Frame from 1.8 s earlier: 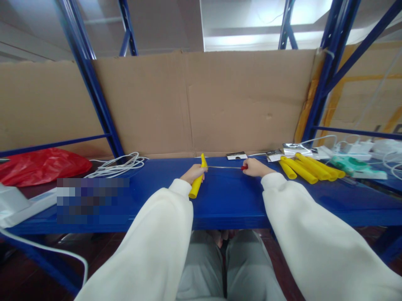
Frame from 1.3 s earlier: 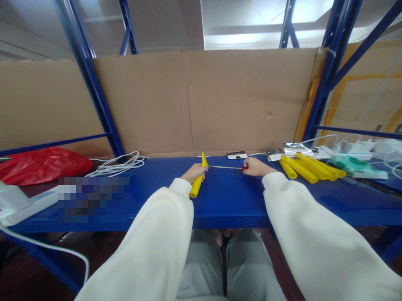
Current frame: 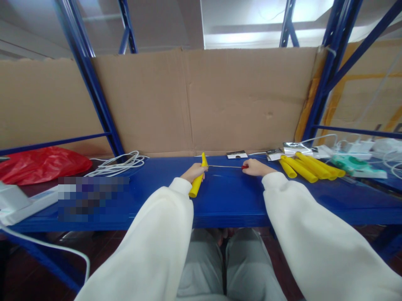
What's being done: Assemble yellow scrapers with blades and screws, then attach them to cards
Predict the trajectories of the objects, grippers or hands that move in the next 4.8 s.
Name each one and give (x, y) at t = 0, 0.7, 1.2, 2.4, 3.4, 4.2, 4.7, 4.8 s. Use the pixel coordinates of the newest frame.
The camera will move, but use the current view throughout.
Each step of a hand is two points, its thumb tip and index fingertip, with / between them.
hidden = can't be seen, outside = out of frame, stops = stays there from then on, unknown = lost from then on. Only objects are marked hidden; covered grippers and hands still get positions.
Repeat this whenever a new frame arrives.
right hand: (244, 170)/(242, 171) (246, 170)/(244, 168) (247, 168)/(244, 166) (247, 170)/(243, 168) (249, 168)/(244, 168) (243, 171)/(237, 167) stops

